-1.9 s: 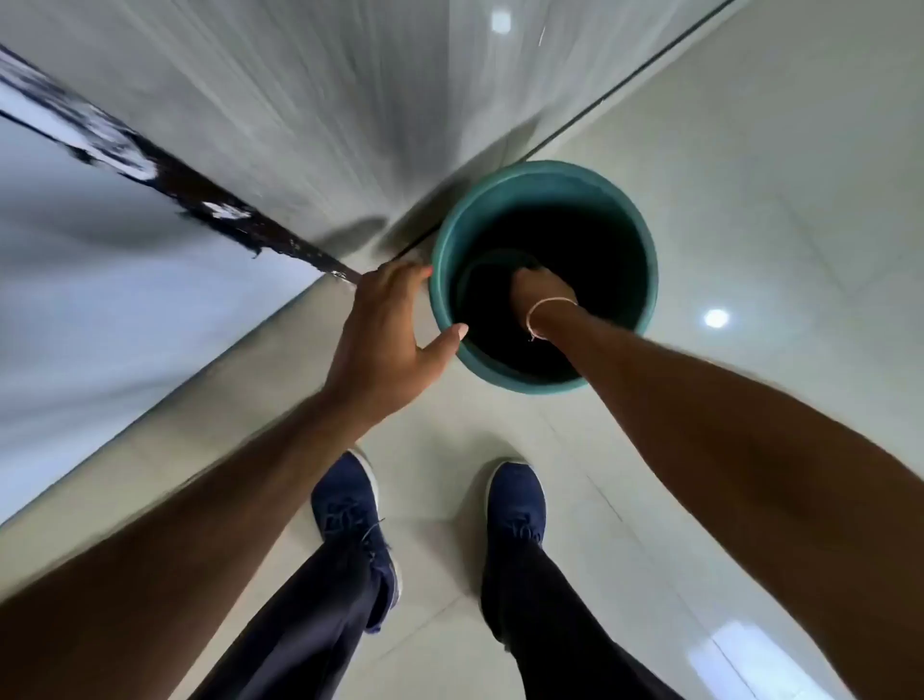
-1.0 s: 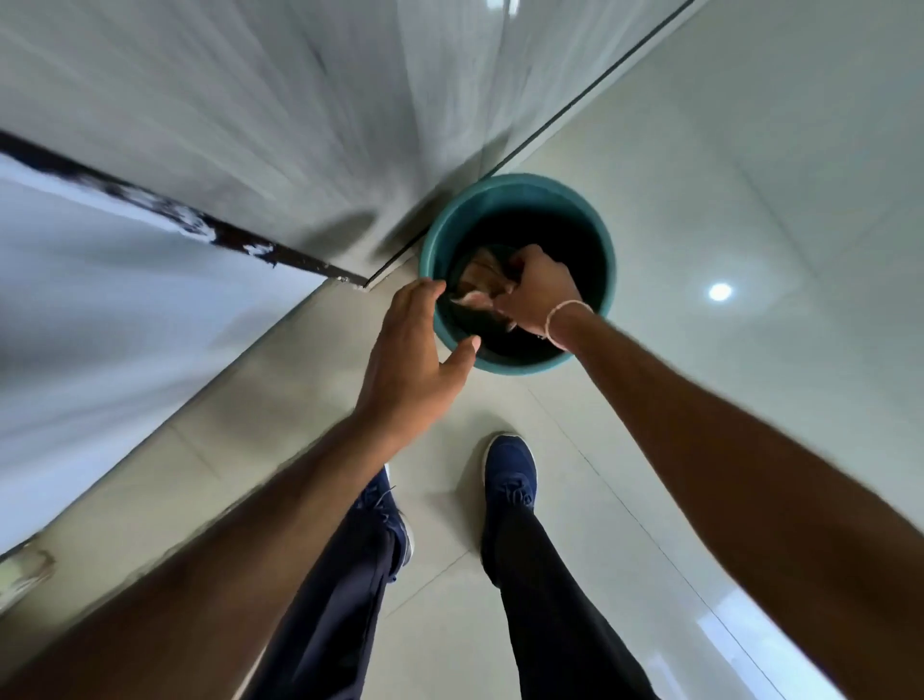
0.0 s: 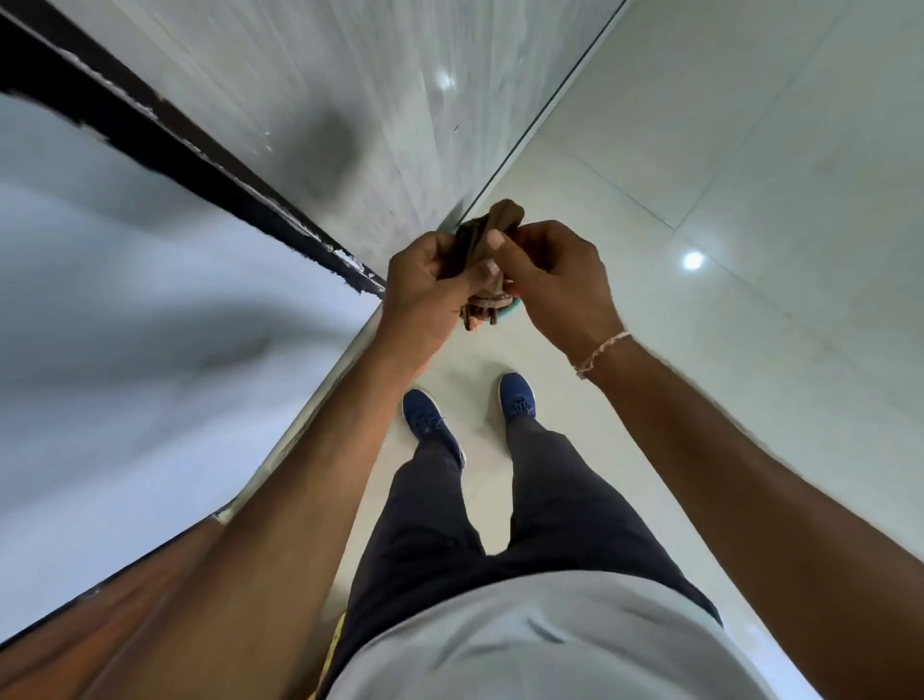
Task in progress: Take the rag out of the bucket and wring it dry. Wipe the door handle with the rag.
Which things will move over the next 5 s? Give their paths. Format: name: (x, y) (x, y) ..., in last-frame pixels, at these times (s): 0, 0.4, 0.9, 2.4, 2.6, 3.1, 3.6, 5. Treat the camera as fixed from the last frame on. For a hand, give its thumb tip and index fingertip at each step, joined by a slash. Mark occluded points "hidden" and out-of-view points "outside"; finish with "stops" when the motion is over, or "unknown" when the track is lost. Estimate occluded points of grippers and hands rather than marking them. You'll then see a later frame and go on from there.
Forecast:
brown rag: (485, 263) (458, 277) (273, 424) outside outside outside outside outside
left hand: (491, 268)/(481, 257) (441, 284)/(442, 270) (249, 433)/(256, 453) outside outside outside outside outside
right hand: (494, 233)/(510, 250) (467, 254)/(465, 260) (320, 379)/(300, 381) outside outside outside outside outside

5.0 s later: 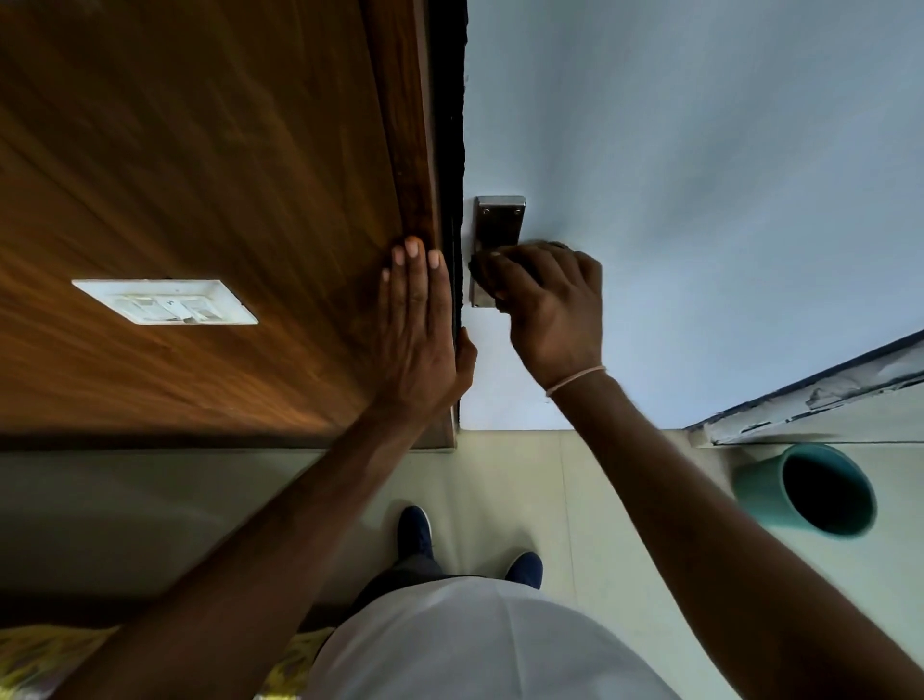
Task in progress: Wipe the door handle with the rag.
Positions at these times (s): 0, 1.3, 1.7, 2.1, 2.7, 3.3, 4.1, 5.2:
brown rag: (491, 268) (537, 272) (521, 269) (493, 270) (523, 273) (560, 281) (546, 271) (535, 275)
left hand: (458, 323)/(420, 251) (437, 267)/(360, 197) (430, 263)/(361, 197) stops
right hand: (514, 273)/(503, 253) (558, 285)/(556, 259) (544, 284)/(538, 257) (516, 279)/(506, 256) (546, 281)/(539, 255) (572, 290)/(569, 258) (554, 309)/(555, 270) (551, 296)/(544, 276)

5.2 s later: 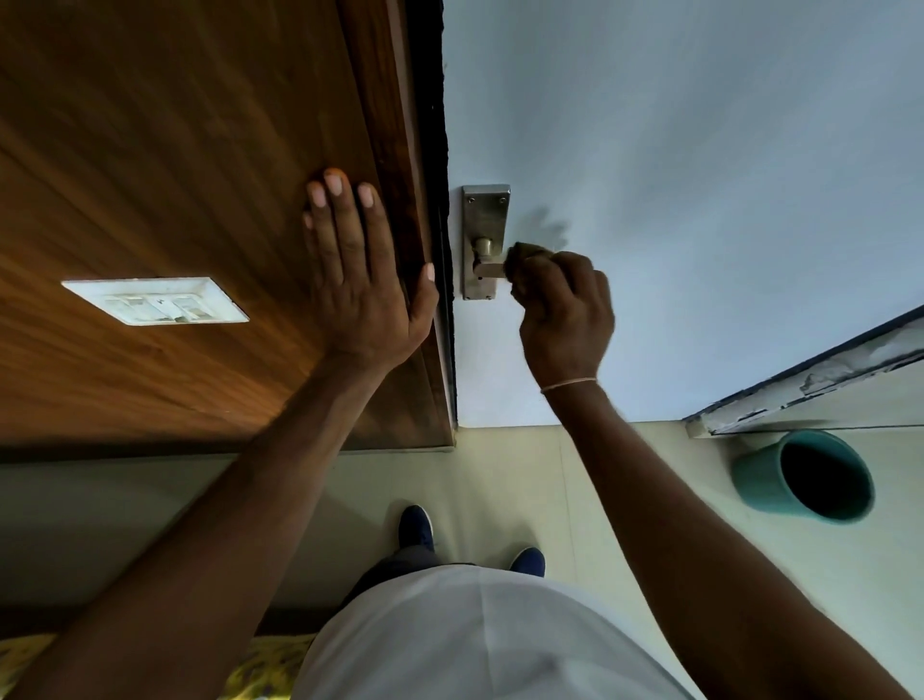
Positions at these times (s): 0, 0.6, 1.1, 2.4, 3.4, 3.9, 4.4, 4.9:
brown rag: (523, 264) (602, 265) (481, 253) (485, 273) (462, 269) (511, 276) (508, 265) (500, 263)
right hand: (539, 285)/(531, 264) (623, 274)/(616, 248) (496, 274)/(493, 235) (505, 277)/(506, 235) (474, 264)/(458, 262) (524, 290)/(527, 251) (519, 251)/(539, 216) (509, 277)/(511, 234)

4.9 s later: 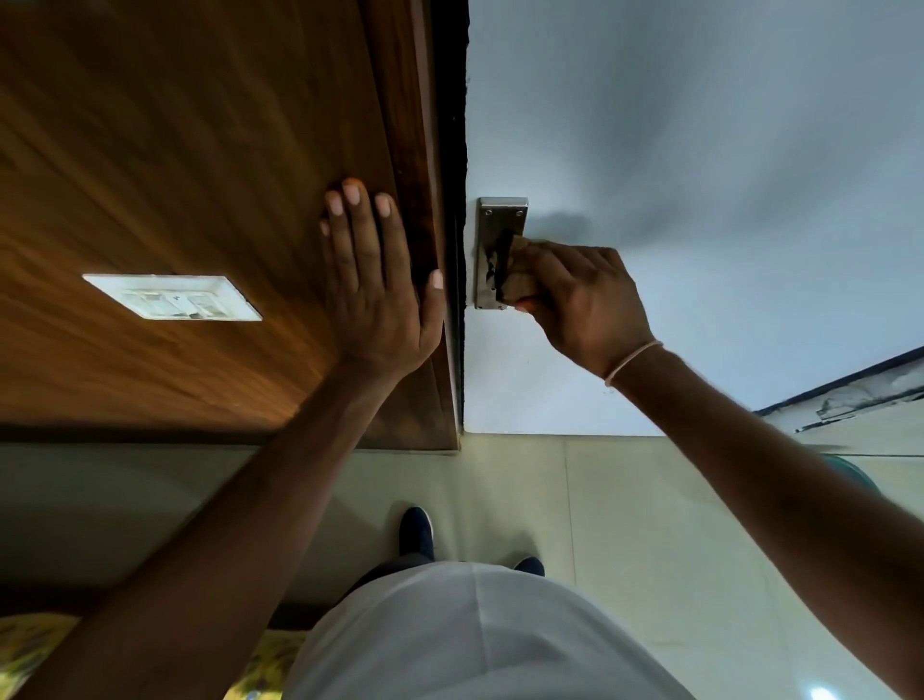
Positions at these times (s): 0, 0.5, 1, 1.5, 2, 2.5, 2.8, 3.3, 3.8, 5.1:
brown rag: (514, 274) (529, 281) (533, 292) (535, 296) (531, 287) (527, 292) (508, 289) (512, 291) (555, 297) (494, 304)
right hand: (523, 289)/(527, 245) (535, 273)/(562, 257) (551, 255)/(570, 262) (554, 237)/(534, 223) (551, 260)/(564, 258) (544, 288)/(542, 281) (517, 287)/(522, 261) (516, 285)/(531, 259) (555, 301)/(558, 264) (510, 309)/(504, 277)

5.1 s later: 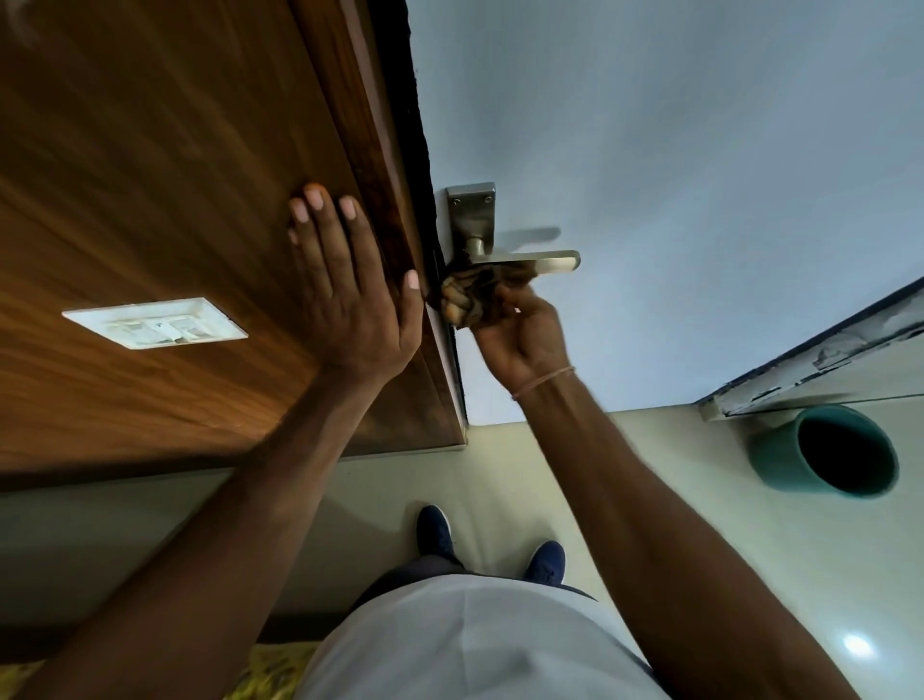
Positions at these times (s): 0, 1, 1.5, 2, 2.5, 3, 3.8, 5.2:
brown rag: (476, 293) (554, 286) (491, 267) (529, 267) (538, 263) (532, 263) (465, 270) (485, 282)
right hand: (492, 296)/(483, 265) (576, 283)/(568, 259) (513, 275)/(507, 252) (558, 300)/(540, 254) (555, 279)/(537, 254) (552, 269)/(534, 254) (489, 260)/(473, 255) (486, 268)/(511, 254)

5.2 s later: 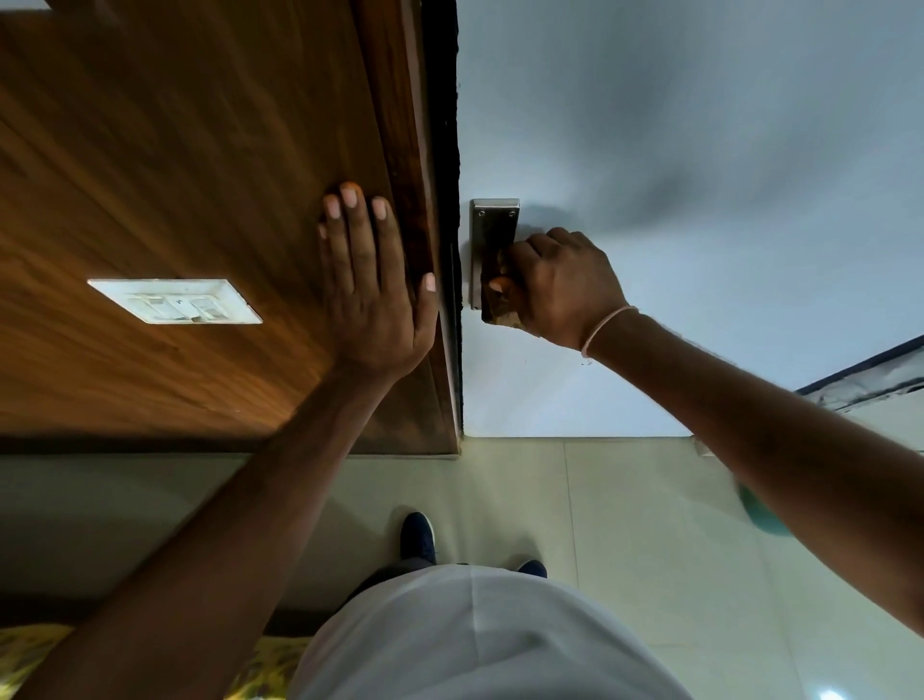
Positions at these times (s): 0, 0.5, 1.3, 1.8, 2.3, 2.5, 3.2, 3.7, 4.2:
brown rag: (498, 293) (515, 296) (582, 303) (541, 318) (507, 301) (526, 296) (495, 284) (564, 287) (581, 273)
right hand: (501, 280)/(526, 268) (495, 290)/(518, 275) (571, 300)/(579, 282) (562, 316)/(554, 294) (530, 305)/(510, 278) (523, 344)/(547, 322) (493, 311)/(500, 280) (556, 314)/(563, 271) (571, 307)/(579, 274)

